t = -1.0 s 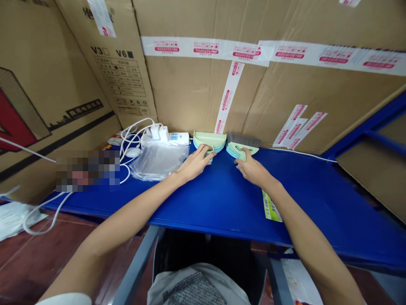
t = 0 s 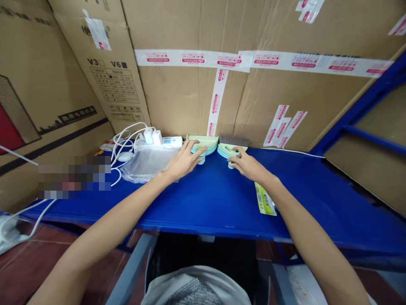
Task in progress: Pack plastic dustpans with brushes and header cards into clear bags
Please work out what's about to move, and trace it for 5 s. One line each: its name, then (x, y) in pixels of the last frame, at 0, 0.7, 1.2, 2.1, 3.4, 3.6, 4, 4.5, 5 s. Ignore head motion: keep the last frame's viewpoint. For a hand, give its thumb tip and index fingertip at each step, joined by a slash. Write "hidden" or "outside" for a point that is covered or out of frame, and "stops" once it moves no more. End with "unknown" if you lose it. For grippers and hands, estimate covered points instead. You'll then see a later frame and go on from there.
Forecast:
green dustpan: (204, 141) (204, 141) (204, 141) (204, 141) (203, 143) (203, 135) (230, 177) (196, 194) (196, 193)
green dustpan: hidden hidden hidden hidden hidden hidden (222, 185) (238, 189) (238, 189)
left hand: (201, 159)/(207, 149) (201, 161)/(209, 150) (200, 162)/(207, 150) (198, 160)/(204, 151) (202, 150)/(205, 148) (200, 142)/(204, 140) (217, 226)/(238, 217) (179, 245)/(194, 240) (188, 241)/(203, 227)
right hand: (230, 165)/(227, 163) (230, 160)/(225, 157) (244, 155)/(246, 152) (247, 172)/(256, 163) (247, 153)/(246, 155) (245, 151)/(244, 155) (236, 167)/(232, 163) (240, 178)/(239, 174) (228, 171)/(226, 170)

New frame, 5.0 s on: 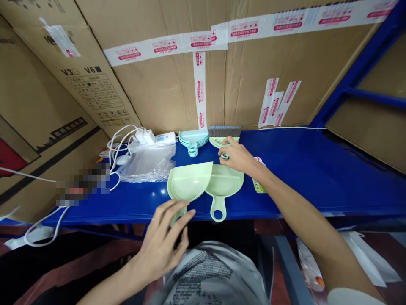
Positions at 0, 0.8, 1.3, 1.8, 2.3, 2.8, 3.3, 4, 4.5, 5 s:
green dustpan: (190, 182) (195, 170) (182, 175) (183, 171) (182, 171) (182, 171) (182, 171) (183, 170) (187, 176) (190, 177)
left hand: (184, 226)/(196, 212) (212, 207)/(214, 183) (209, 190)/(213, 173) (218, 178)/(215, 175) (217, 180)/(216, 171) (216, 180)/(214, 172) (215, 180)/(213, 172) (213, 174)/(217, 159) (207, 170)/(212, 159) (202, 167)/(209, 163)
right hand: (222, 157)/(220, 157) (229, 147)/(227, 145) (225, 148)/(223, 145) (225, 149)/(222, 143) (222, 151)/(217, 141) (258, 152)/(255, 142) (250, 178)/(258, 158) (262, 171)/(274, 152) (222, 149)/(219, 146) (223, 139)/(220, 139)

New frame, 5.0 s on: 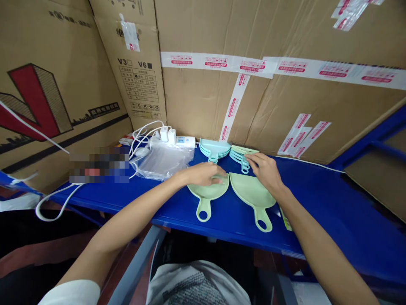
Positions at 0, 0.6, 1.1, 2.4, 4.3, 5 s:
green brush with gray bristles: (244, 151) (208, 180) (244, 175) (253, 191) (255, 195) (255, 195)
yellow-green header card: (286, 219) (286, 219) (286, 219) (286, 219) hidden (303, 203)
left hand: (222, 182)/(228, 179) (188, 127)/(193, 126) (202, 140)/(209, 141) (195, 204)/(212, 198) (189, 190)/(201, 188) (194, 183)/(205, 185)
right hand: (248, 158)/(242, 158) (213, 215)/(204, 209) (287, 206)/(271, 199) (268, 219)/(253, 203) unknown

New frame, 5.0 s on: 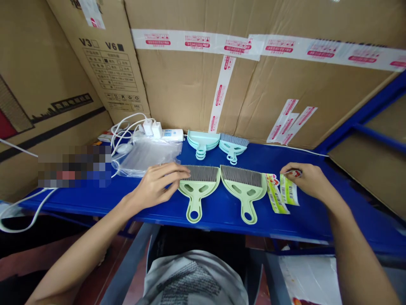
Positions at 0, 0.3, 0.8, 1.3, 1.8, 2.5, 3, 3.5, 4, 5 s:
yellow-green header card: (289, 189) (301, 200) (309, 175) (226, 161) (250, 158) (242, 177) stops
yellow-green header card: (276, 194) (275, 192) (278, 164) (203, 161) (199, 171) (200, 173) (199, 174) stops
left hand: (179, 178)/(190, 179) (191, 156)/(202, 159) (188, 149)/(196, 150) (198, 159)/(205, 152) (195, 177)/(200, 171) (197, 177)/(206, 172) (196, 177)/(206, 172) (196, 172)/(203, 166) (196, 165)/(202, 163) (195, 166)/(200, 164)
right hand: (287, 175)/(282, 175) (268, 180)/(273, 177) (287, 155)/(289, 157) (232, 143)/(229, 142) (260, 151)/(260, 151) (250, 171)/(248, 168) (245, 181)/(236, 172) (244, 178)/(237, 168) (246, 169)/(237, 165) (243, 167)/(238, 165)

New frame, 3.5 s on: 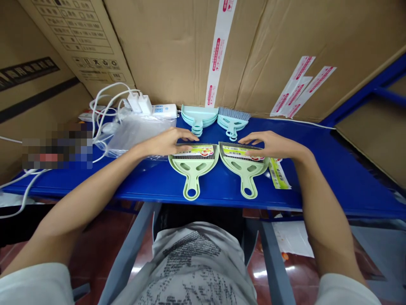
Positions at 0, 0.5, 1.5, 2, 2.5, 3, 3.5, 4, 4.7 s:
green dustpan: (193, 162) (193, 162) (193, 162) (193, 162) (191, 169) (223, 171) (229, 126) (245, 108) (251, 109)
green brush with gray bristles: (193, 162) (193, 162) (193, 162) (193, 162) (190, 169) (217, 171) (225, 126) (242, 106) (246, 109)
yellow-green header card: (195, 152) (193, 151) (193, 151) (193, 151) (192, 157) (232, 161) (244, 126) (258, 112) (264, 111)
clear plastic bag: hidden hidden hidden hidden hidden hidden (146, 138) (153, 136) (160, 144)
left hand: (193, 149)/(200, 142) (193, 142)/(199, 140) (192, 143)/(197, 141) (201, 201)/(193, 189) (173, 209)/(181, 207) (173, 213)/(188, 218) (159, 139)/(160, 126) (147, 132)/(152, 126) (181, 139)/(178, 136)
right hand: (245, 153)/(237, 144) (248, 144)/(238, 140) (244, 143)/(239, 141) (245, 138)/(239, 137) (236, 134)/(233, 136) (246, 145)/(222, 134) (253, 135)/(245, 110) (266, 115)/(268, 96) (272, 115)/(273, 93)

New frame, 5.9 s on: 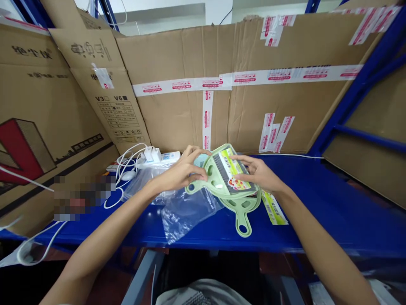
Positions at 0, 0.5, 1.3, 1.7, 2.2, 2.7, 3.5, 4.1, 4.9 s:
green dustpan: (225, 174) (215, 170) (215, 167) (217, 169) (221, 171) (218, 171) (219, 176) (213, 169) (215, 172)
green brush with gray bristles: (221, 174) (211, 170) (211, 167) (213, 169) (216, 171) (214, 171) (214, 176) (209, 170) (211, 171)
yellow-green header card: (233, 169) (226, 169) (228, 166) (225, 168) (229, 170) (230, 171) (230, 178) (223, 170) (224, 172)
clear plastic bag: (189, 212) (188, 174) (196, 168) (201, 172) (210, 171) (220, 173) (220, 178) (215, 170) (217, 173)
left hand: (205, 177)/(208, 183) (196, 158)/(198, 144) (190, 167)/(194, 155) (188, 164)/(197, 158) (192, 167)/(199, 162) (189, 164)/(197, 164) (190, 164)/(198, 166) (185, 161)/(193, 161) (188, 162)/(195, 163)
right hand: (235, 178)/(229, 158) (223, 175)/(223, 157) (224, 174)/(226, 154) (222, 174)/(223, 157) (231, 160)/(223, 161) (236, 163)/(233, 159) (238, 163)/(238, 160) (233, 166)/(238, 158) (225, 177)/(224, 165)

